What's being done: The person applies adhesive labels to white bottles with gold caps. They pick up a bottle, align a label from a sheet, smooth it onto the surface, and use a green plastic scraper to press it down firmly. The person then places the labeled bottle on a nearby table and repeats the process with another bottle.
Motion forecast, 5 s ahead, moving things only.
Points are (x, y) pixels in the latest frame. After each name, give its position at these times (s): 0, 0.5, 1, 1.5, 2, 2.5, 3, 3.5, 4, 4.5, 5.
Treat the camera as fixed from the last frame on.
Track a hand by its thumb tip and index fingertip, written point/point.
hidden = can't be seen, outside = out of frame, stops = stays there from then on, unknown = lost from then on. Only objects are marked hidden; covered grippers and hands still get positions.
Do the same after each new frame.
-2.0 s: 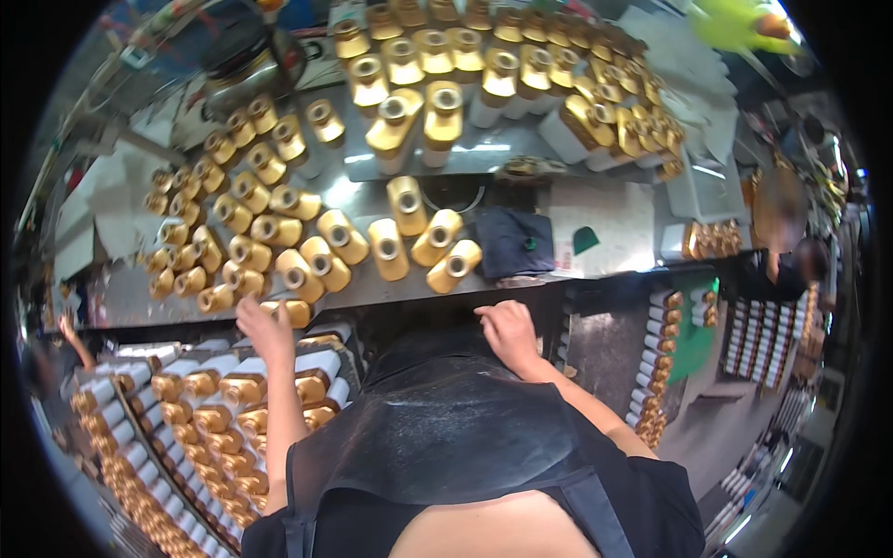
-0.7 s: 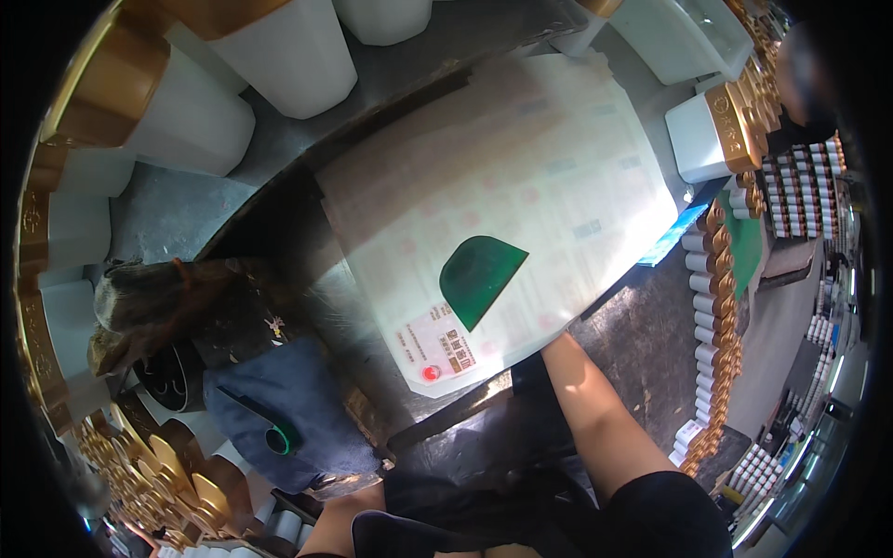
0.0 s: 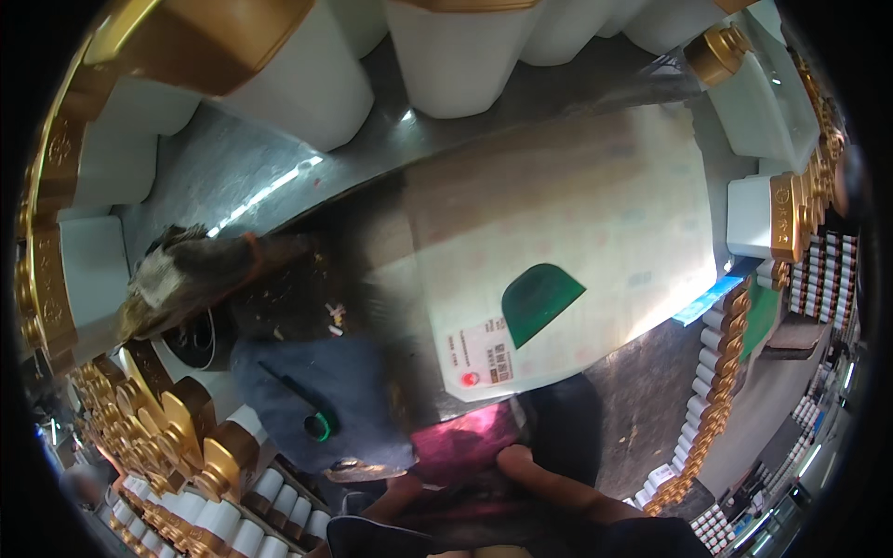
small black pot: (193, 339) (193, 339) (193, 339) (193, 339) (174, 333) (208, 270) hidden hidden hidden hidden hidden
left hand: (429, 486)/(429, 483) (310, 426)/(295, 423) (301, 361)/(291, 350) (323, 365)/(313, 349) (317, 393)/(310, 382) (309, 414)/(302, 400) (305, 430)/(300, 419) outside (411, 537)/(386, 530) (398, 540)/(383, 512) (334, 499)/(351, 494)
right hand: (499, 465)/(498, 462) (478, 390)/(492, 385) (595, 313)/(545, 298) (582, 336)/(587, 315) (229, 343)/(222, 328) (230, 261)/(222, 245) (281, 348)/(268, 325) (330, 553)/(314, 551) (418, 532)/(404, 543) (428, 496)/(424, 480) (540, 366)/(543, 365)

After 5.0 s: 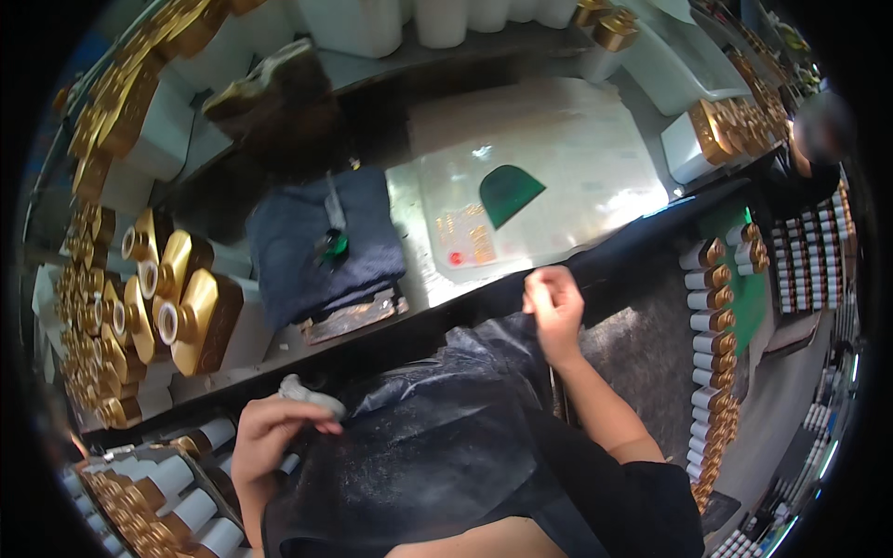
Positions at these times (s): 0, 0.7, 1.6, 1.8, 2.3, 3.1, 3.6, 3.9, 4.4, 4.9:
green plastic scraper: (508, 193) (508, 193) (508, 193) (508, 193) (510, 199) (407, 346) (498, 272) (454, 315) (438, 386) (438, 333)
metal ring with blade: (335, 240) (335, 240) (335, 240) (335, 240) (335, 240) (335, 240) (336, 241) (332, 236) (366, 221) (407, 217)
left hand: (307, 419)/(328, 406) (305, 338)/(304, 331) (311, 350)/(308, 343) (294, 374)/(290, 367) (270, 339)/(267, 332) (302, 401)/(306, 389) (345, 268)/(321, 233) (346, 269)/(322, 227) (393, 302)/(377, 267) (317, 281)/(305, 256)
right hand: (526, 282)/(529, 282) (482, 323)/(487, 322) (540, 321)/(537, 313) (534, 301)/(515, 314) (517, 198)/(505, 166) (341, 274)/(326, 231) (430, 195)/(409, 169) (400, 262)/(383, 165) (376, 375)/(307, 288) (384, 281)/(369, 269)

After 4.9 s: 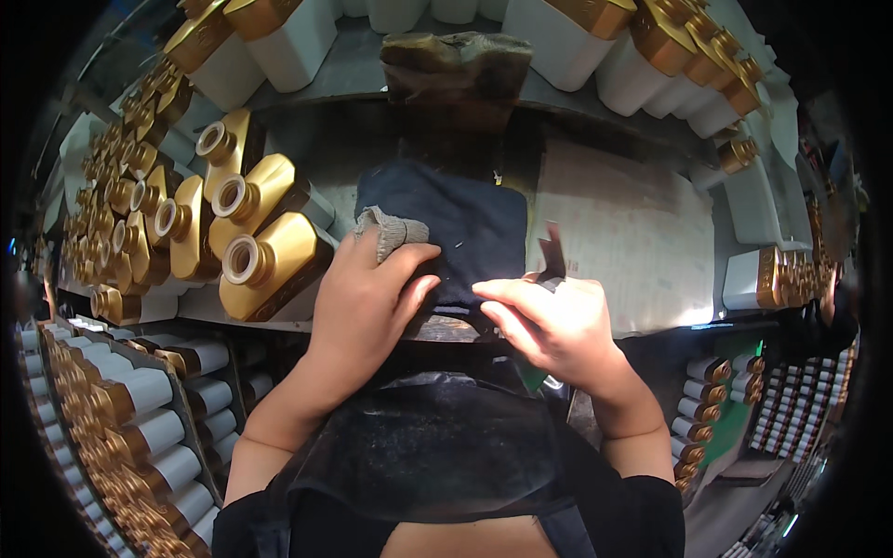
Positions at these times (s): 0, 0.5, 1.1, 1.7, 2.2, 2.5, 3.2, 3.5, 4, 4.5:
green plastic scraper: (530, 374) (542, 360) (556, 341) (726, 214) (786, 144) (803, 118) (732, 267) (627, 336) (583, 371) hidden
metal ring with blade: (553, 265) (601, 277) (620, 245) (610, 273) (754, 364) (775, 302) (788, 182) (682, 234) (616, 290) (605, 274)
white bottle with gold top: (279, 268) (279, 268) (279, 268) (279, 268) (279, 268) (279, 268) (279, 268) (279, 268) (299, 246) (411, 190)
left hand: (425, 278)/(426, 250) (473, 294)/(473, 287) (452, 258)/(447, 243) (492, 313)/(482, 306) (512, 323)/(507, 314) (386, 287)/(395, 253) (147, 299)/(164, 278) (289, 293)/(204, 277) (224, 278)/(225, 200) (335, 159)/(355, 150)
right hand: (493, 306)/(487, 291) (493, 314)/(500, 287) (534, 273)/(546, 269) (498, 334)/(514, 314) (683, 356)/(695, 343) unknown

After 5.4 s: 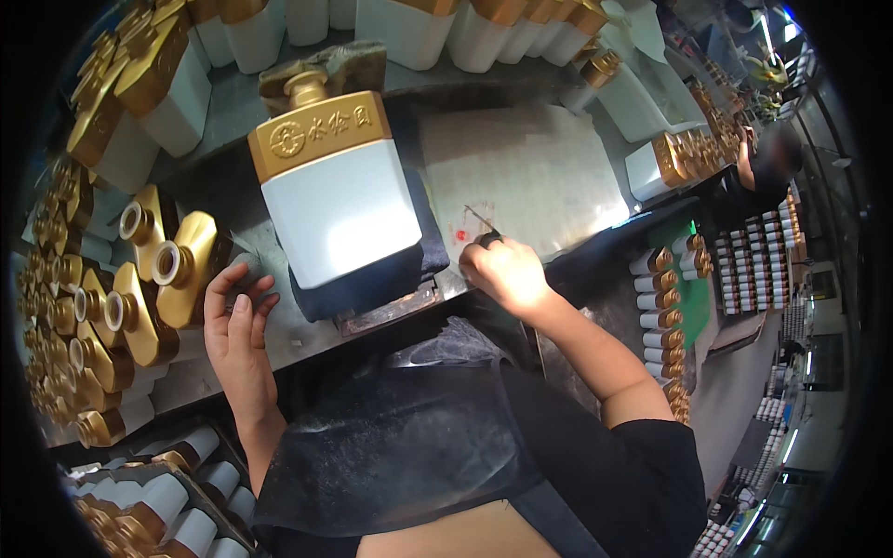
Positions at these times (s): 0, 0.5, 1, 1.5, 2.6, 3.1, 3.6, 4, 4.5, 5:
green plastic scraper: hidden hidden (501, 309) (509, 304) (597, 208) (554, 197) (770, 208) (751, 227) (686, 143) (582, 287)
metal ring with blade: (487, 237) (481, 245) (499, 222) (491, 221) hidden hidden hidden hidden hidden hidden
white cover paper: (523, 179) (523, 179) (523, 179) (523, 179) (587, 161) (565, 141) (708, 158) (616, 202) (594, 2) (594, 2)
left hand: (241, 295)/(240, 264) (258, 304)/(257, 275) (260, 300)/(262, 274) (268, 296)/(270, 275) (242, 295)/(243, 277) (236, 270)/(238, 253) (230, 282)/(234, 269) (236, 266)/(239, 242) (317, 299)/(302, 282) (520, 278)/(530, 259)
right hand: (469, 267)/(474, 263) (476, 272)/(476, 267) (473, 260)/(475, 257) (473, 266)/(472, 256) (604, 165)/(606, 163) (526, 153)/(555, 164) (773, 147)/(762, 134) (726, 181)/(710, 167) (692, 88)/(677, 89) (599, 234)/(577, 228)

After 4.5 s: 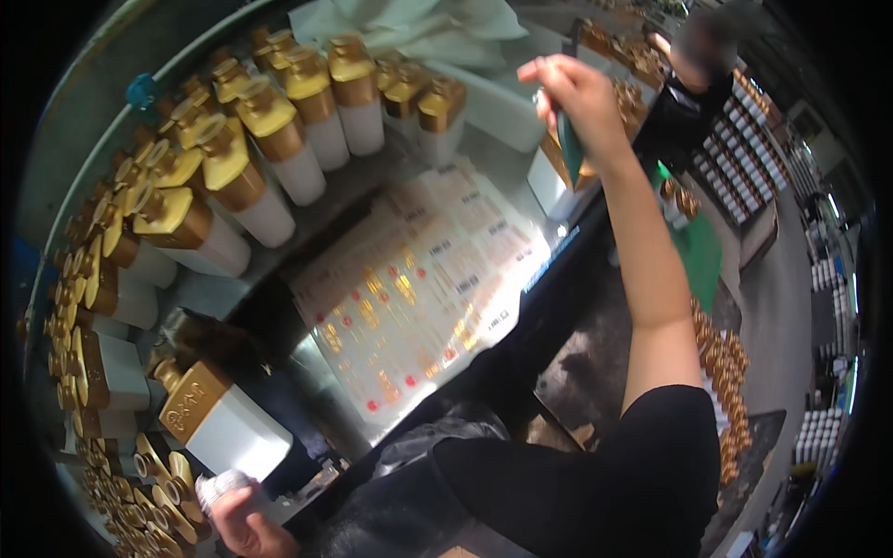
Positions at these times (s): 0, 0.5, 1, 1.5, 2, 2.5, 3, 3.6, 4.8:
green plastic scraper: (569, 146) (517, 372) (570, 299) (578, 301) (573, 306) (577, 306) (576, 307) (591, 296) (547, 204)
metal ring with blade: hidden hidden hidden (571, 227) hidden hidden hidden hidden (527, 112)
white bottle with gold top: (441, 120) (441, 120) (441, 120) (441, 120) (474, 137) (513, 144) (474, 171) (541, 151) hidden
printed label sheet: (419, 300) (428, 294) (436, 297) (447, 277) (452, 277) (457, 273) (444, 288) (455, 293) (428, 272)
left hand: (245, 498)/(238, 485) (417, 415)/(424, 392) (398, 293)/(389, 277) (431, 181)/(414, 159) (467, 164)/(450, 139) (458, 159)/(447, 137) (437, 195)/(426, 163) (527, 147)/(515, 121) unknown
right hand: (539, 67)/(524, 81) (512, 312)/(495, 306) (555, 248)/(552, 257) (553, 248)/(551, 252) (547, 251)/(540, 253) (545, 258)/(541, 256) (542, 261)/(541, 255) (558, 253)/(559, 255) (512, 160)/(519, 156)

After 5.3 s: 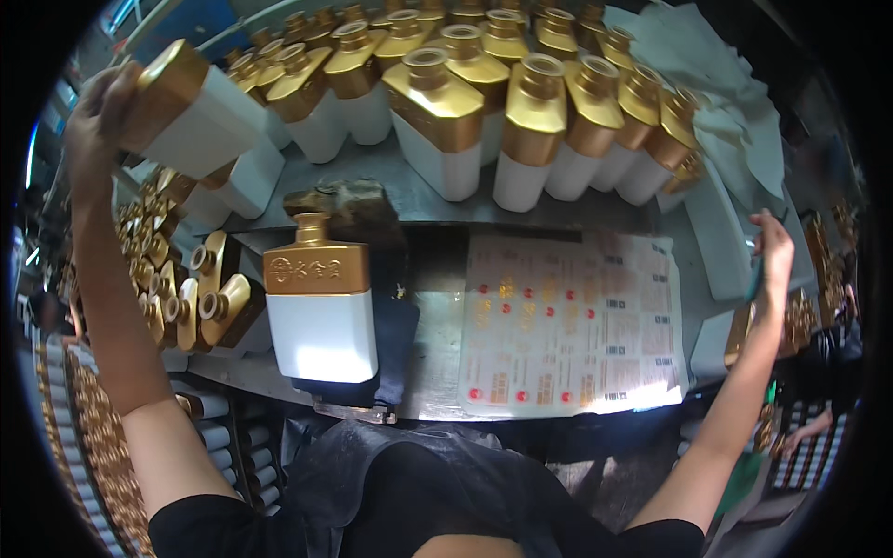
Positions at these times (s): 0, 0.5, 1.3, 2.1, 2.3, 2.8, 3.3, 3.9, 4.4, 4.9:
green plastic scraper: (755, 279) (741, 230) (653, 333) (519, 420) (401, 437) (603, 453) (652, 375) (681, 305) (681, 296) hidden
metal ring with blade: hidden hidden (664, 233) (479, 292) (425, 308) (643, 385) (457, 376) (720, 261) (711, 233) (480, 387)
white bottle with gold top: (321, 314) (321, 314) (321, 314) (323, 314) (319, 307) (323, 323) (326, 307) (322, 287) (317, 288) (302, 295)
white bottle with gold top: (188, 114) (241, 137) (272, 163) hidden hidden hidden hidden hidden hidden hidden
translucent barcode label: (635, 254) (635, 254) (635, 254) (635, 254) (635, 254) (635, 254) (635, 254) (635, 254) (666, 248) (409, 365)
left hand: (129, 74)/(128, 69) (154, 123)/(147, 121) (222, 136)/(214, 134) (322, 363)/(271, 288) (331, 366)/(271, 287) (263, 311)/(281, 263) (281, 283)/(283, 234) (267, 271)/(281, 254) (248, 269)/(258, 244) (363, 407)/(390, 382)
right hand: (763, 213)/(752, 219) (739, 197)/(737, 203) (666, 242)/(654, 271) (501, 329)/(502, 313) (363, 372)/(381, 323) (590, 411)/(622, 376) (415, 393)/(421, 364) (671, 258)/(693, 262) (686, 249)/(695, 254) (406, 433)/(431, 373)

